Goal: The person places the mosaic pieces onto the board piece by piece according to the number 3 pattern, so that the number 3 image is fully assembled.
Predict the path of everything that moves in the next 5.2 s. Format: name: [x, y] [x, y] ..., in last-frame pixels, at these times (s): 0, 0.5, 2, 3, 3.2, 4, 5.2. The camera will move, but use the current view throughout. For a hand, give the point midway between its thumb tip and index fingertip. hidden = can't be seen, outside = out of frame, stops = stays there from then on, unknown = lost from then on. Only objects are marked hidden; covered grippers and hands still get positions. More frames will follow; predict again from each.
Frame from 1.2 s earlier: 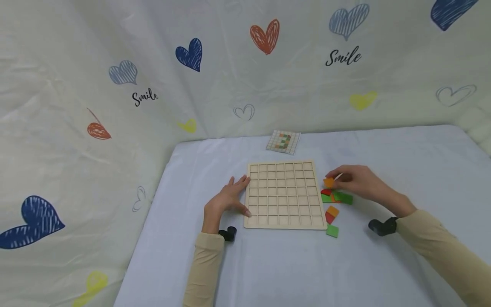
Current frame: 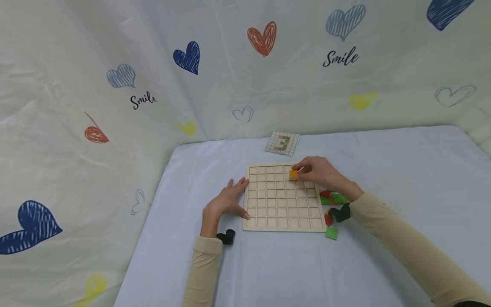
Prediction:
orange square tile: [294, 174] [281, 174] [270, 177] stops
green square tile: [338, 199] [338, 199] [338, 199] [338, 199] [338, 198] [338, 197] [329, 187]
right hand: [301, 174] [288, 174] [279, 176] [312, 186] [320, 188] [342, 201] [338, 188]

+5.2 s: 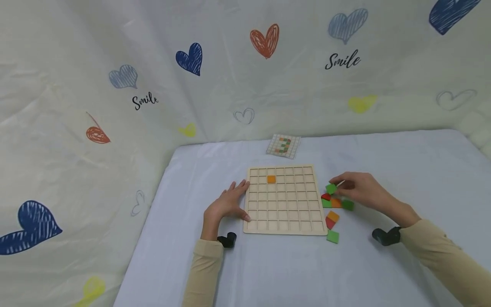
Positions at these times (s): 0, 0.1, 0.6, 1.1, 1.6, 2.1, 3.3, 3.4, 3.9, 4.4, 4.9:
green square tile: [331, 189] [329, 188] [323, 186] [309, 182] [296, 181] [287, 179] [280, 178] stops
right hand: [340, 190] [338, 190] [331, 186] [318, 182] [304, 181] [295, 178] [288, 179] [288, 179] [291, 178] [299, 181] [313, 186]

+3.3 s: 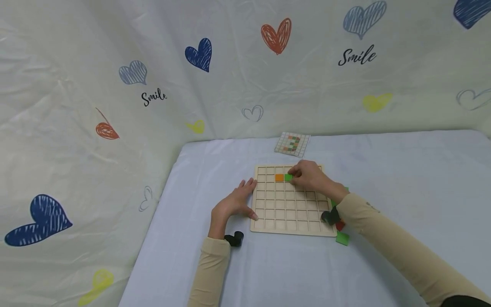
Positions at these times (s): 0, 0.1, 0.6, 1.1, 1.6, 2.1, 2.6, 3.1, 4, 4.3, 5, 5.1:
red quarter-circle tile: hidden hidden hidden hidden hidden hidden [336, 196] [337, 194] [334, 189] [327, 187] [313, 181] [311, 180]
right hand: [296, 178] [297, 179] [300, 177] [308, 180] [323, 186] [337, 193] [340, 199] [342, 199] [340, 191] [334, 187] [319, 181] [317, 180]

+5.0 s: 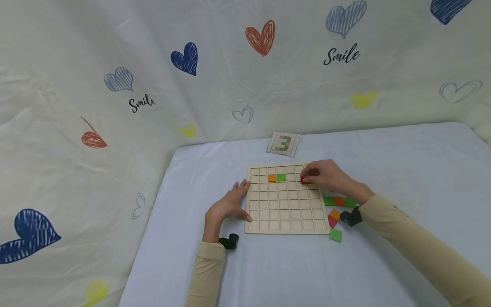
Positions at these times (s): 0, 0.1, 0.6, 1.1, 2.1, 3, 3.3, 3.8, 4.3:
red quarter-circle tile: [304, 180] [301, 179] [294, 176] stops
right hand: [310, 179] [308, 179] [299, 174] [295, 175] [303, 178] [333, 191] [335, 199] stops

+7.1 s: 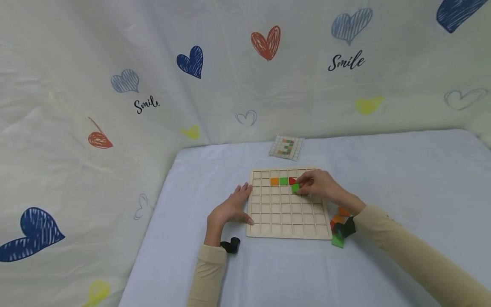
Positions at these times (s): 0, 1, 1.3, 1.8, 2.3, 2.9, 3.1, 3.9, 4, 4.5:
orange square tile: [344, 211] [344, 211] [344, 211] [344, 211] [344, 211] [343, 210] [343, 210] [327, 200] [324, 199] [313, 198]
right hand: [304, 189] [303, 189] [305, 187] [329, 198] [345, 211] [347, 212] [348, 210] [336, 201] [334, 201] [322, 200]

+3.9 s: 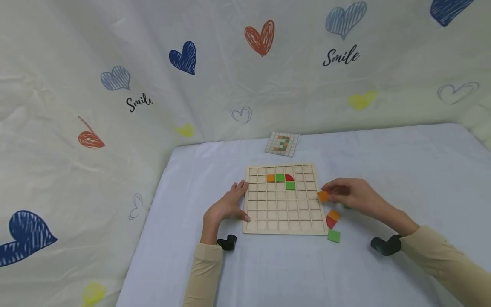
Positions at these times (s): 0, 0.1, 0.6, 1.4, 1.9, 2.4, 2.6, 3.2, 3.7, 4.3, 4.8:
orange square tile: [323, 196] [321, 195] [310, 194] [298, 193] [292, 193] stops
right hand: [332, 197] [330, 197] [319, 196] [306, 194] [301, 194] [299, 196] [301, 195] [324, 200] [337, 212] [343, 198] [339, 189]

